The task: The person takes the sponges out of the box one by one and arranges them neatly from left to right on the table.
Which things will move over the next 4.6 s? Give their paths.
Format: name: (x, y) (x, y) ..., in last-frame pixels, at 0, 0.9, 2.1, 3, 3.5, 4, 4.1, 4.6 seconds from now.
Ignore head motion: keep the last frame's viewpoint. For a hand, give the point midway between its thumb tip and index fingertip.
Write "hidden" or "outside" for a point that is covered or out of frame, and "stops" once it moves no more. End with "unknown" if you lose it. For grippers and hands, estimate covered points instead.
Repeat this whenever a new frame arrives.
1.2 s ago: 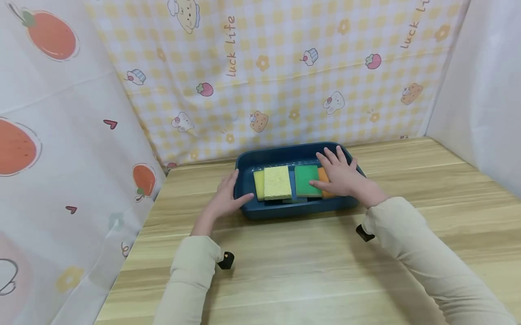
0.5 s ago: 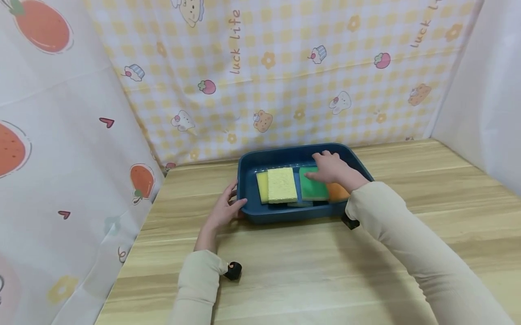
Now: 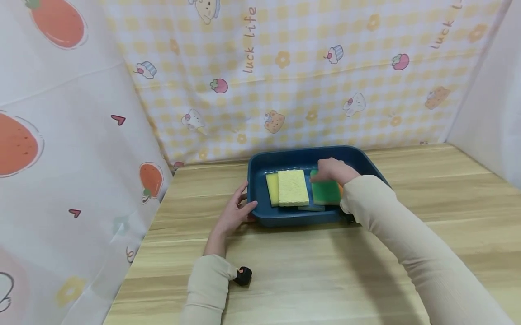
green sponge: (326, 189) (325, 187) (296, 223) (285, 262) (282, 270) stops
right hand: (313, 173) (312, 177) (277, 202) (264, 240) (262, 253) stops

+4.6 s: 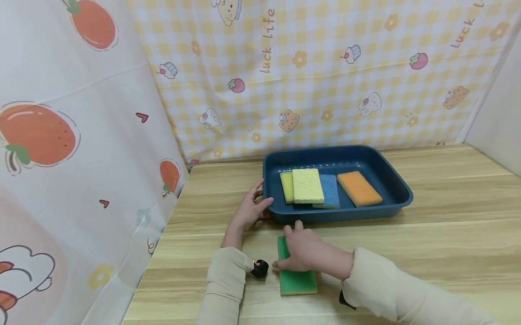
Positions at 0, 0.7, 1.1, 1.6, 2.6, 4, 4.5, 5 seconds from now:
pale yellow textured sponge: (308, 185) (308, 185) (308, 185) (308, 185) (304, 186) (305, 185) (314, 185) (327, 199)
right hand: (277, 250) (286, 217) (292, 187) (295, 168) (295, 176) (295, 176) (299, 172) (309, 180)

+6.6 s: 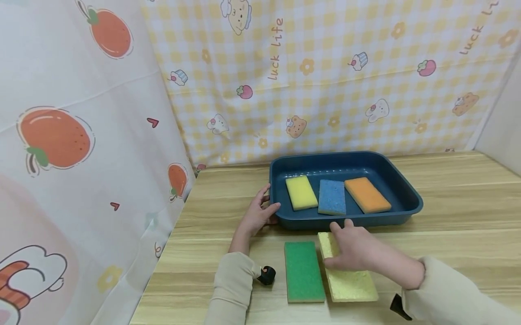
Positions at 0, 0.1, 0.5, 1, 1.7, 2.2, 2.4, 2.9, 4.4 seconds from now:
orange sponge: (367, 194) (367, 194) (367, 194) (367, 194) (367, 194) (367, 194) (367, 194) (367, 194) (354, 191)
right hand: (326, 247) (325, 247) (324, 250) (323, 252) (323, 253) (330, 240) (336, 222) (342, 177) (350, 184)

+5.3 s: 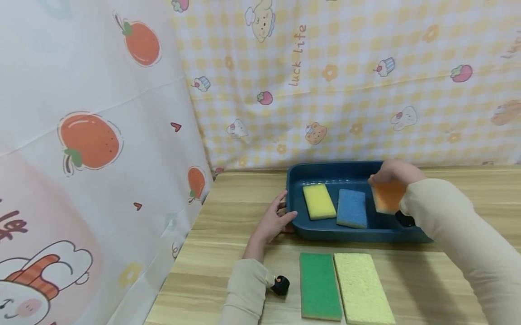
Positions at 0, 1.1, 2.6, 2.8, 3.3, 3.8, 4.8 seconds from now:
orange sponge: hidden (411, 236) (414, 291) (413, 291) (412, 292) (413, 293) (405, 289)

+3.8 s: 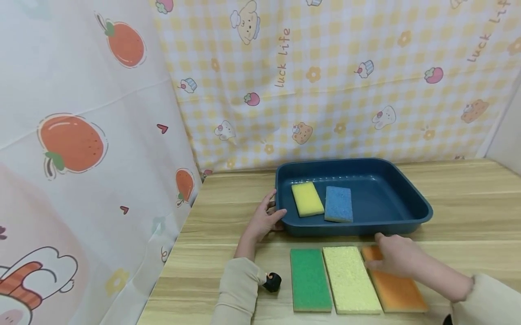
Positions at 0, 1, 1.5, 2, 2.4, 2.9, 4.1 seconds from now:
blue sponge: (339, 204) (339, 204) (339, 204) (336, 202) (335, 203) (334, 205) (371, 193)
right hand: (370, 257) (340, 186) (329, 178) (330, 180) (327, 187) (324, 191) (356, 176)

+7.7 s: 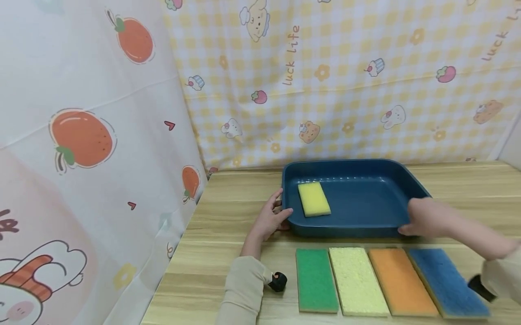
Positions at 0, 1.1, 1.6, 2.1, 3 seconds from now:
right hand: (407, 231) (313, 175) (302, 183) (299, 189) unknown

